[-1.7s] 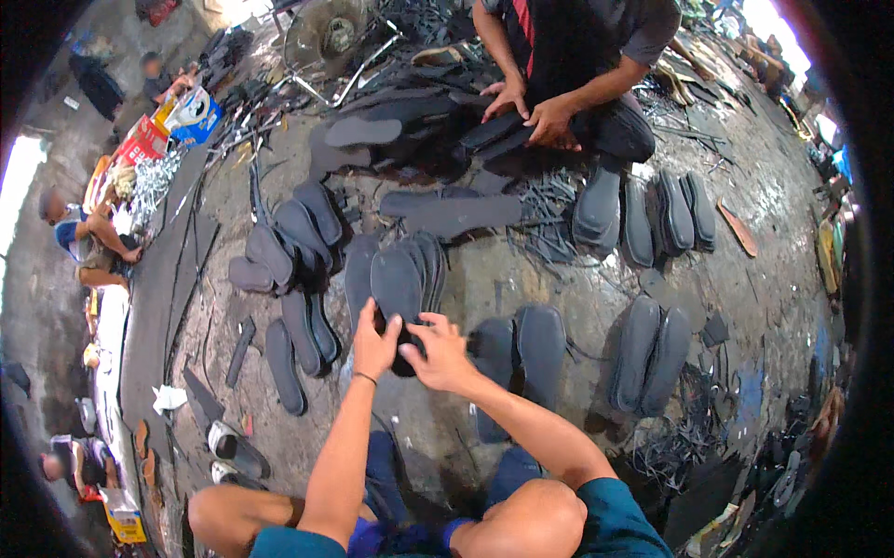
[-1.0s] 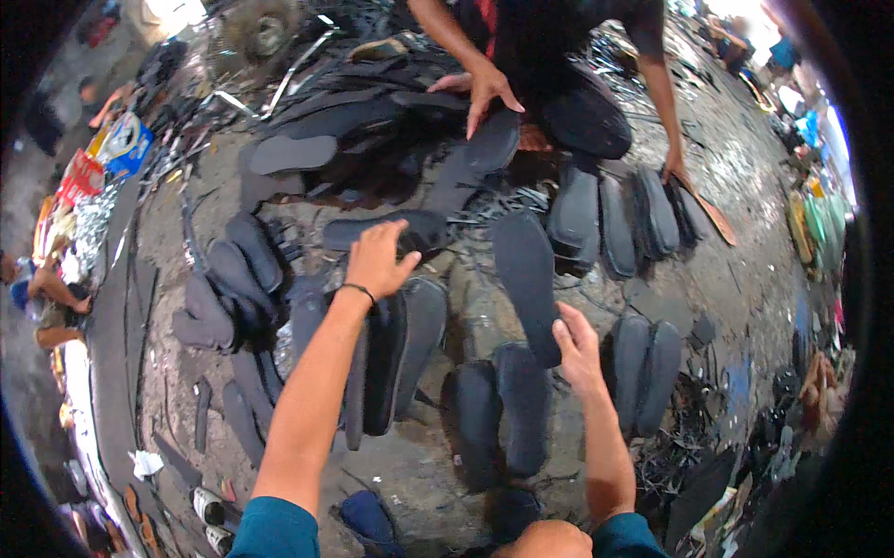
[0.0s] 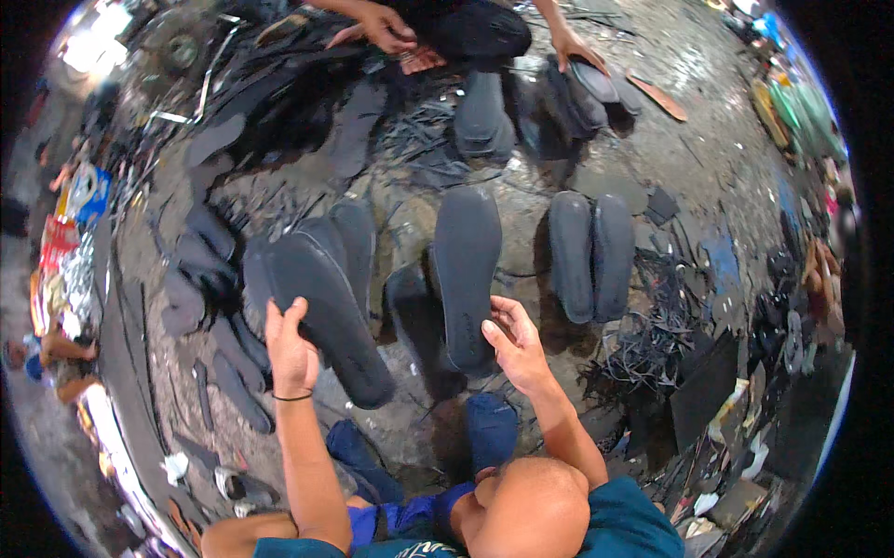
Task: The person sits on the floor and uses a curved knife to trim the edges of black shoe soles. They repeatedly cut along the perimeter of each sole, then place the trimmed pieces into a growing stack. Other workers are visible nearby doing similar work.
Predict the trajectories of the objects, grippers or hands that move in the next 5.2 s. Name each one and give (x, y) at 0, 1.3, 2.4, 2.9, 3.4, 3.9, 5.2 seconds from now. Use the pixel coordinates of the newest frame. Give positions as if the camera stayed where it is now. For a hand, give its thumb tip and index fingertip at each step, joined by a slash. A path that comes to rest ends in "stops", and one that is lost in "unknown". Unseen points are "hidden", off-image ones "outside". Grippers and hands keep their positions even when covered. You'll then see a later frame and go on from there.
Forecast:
black shoe sole: (467, 276) (466, 293) (527, 349) (512, 345) (482, 280) (528, 264) (528, 264)
black shoe sole: (328, 318) (411, 303) (420, 307) (420, 307) (420, 307) (420, 307) (472, 371)
black shoe sole: (419, 329) hidden hidden hidden hidden hidden (464, 388)
left hand: (300, 302)/(294, 281) (438, 358)/(413, 328) (507, 372)/(540, 325) (514, 383)/(519, 336) (468, 258)/(428, 230) (443, 311)/(412, 290) (447, 399)/(461, 357)
right hand: (483, 324)/(485, 299) (461, 320)/(502, 285) (512, 359)/(516, 324) (504, 362)/(506, 330) (512, 343)/(516, 321) (473, 357)/(483, 336) (469, 380)/(464, 352)

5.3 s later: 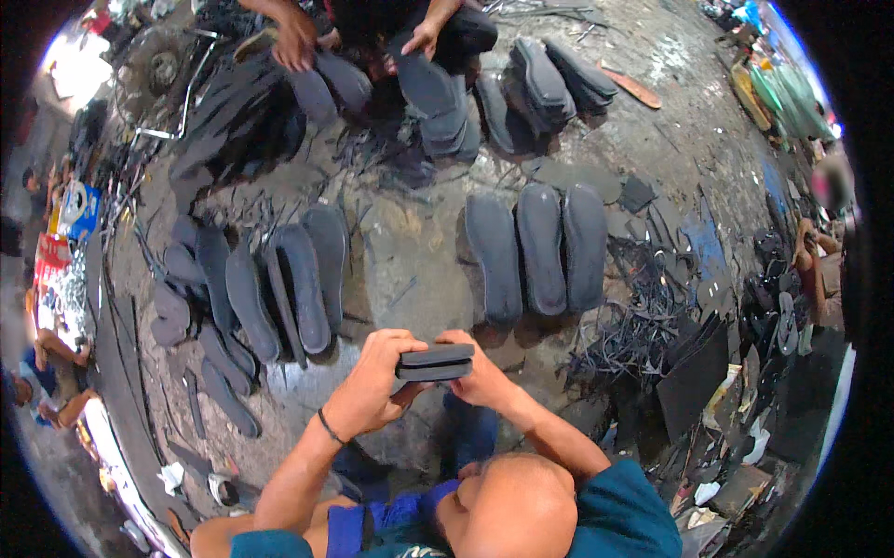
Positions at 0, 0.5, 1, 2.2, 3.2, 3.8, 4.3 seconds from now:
black shoe sole: (434, 357) (438, 268) (450, 265) stops
stack of black shoe soles: (309, 280) (309, 280) (309, 280) (336, 262) (344, 299) (341, 351) (354, 341)
left hand: (419, 379)/(413, 331) (435, 270)/(408, 256) (434, 300)/(412, 274) (275, 325)/(254, 317) (276, 297)/(242, 262) (289, 338)/(269, 290) (213, 290)/(211, 274)
right hand: (447, 373)/(433, 350) (546, 294)/(562, 276) (597, 266)/(618, 256) (362, 304)/(392, 267) (362, 334)/(390, 254) (380, 390)/(387, 309) (381, 394)/(406, 309)

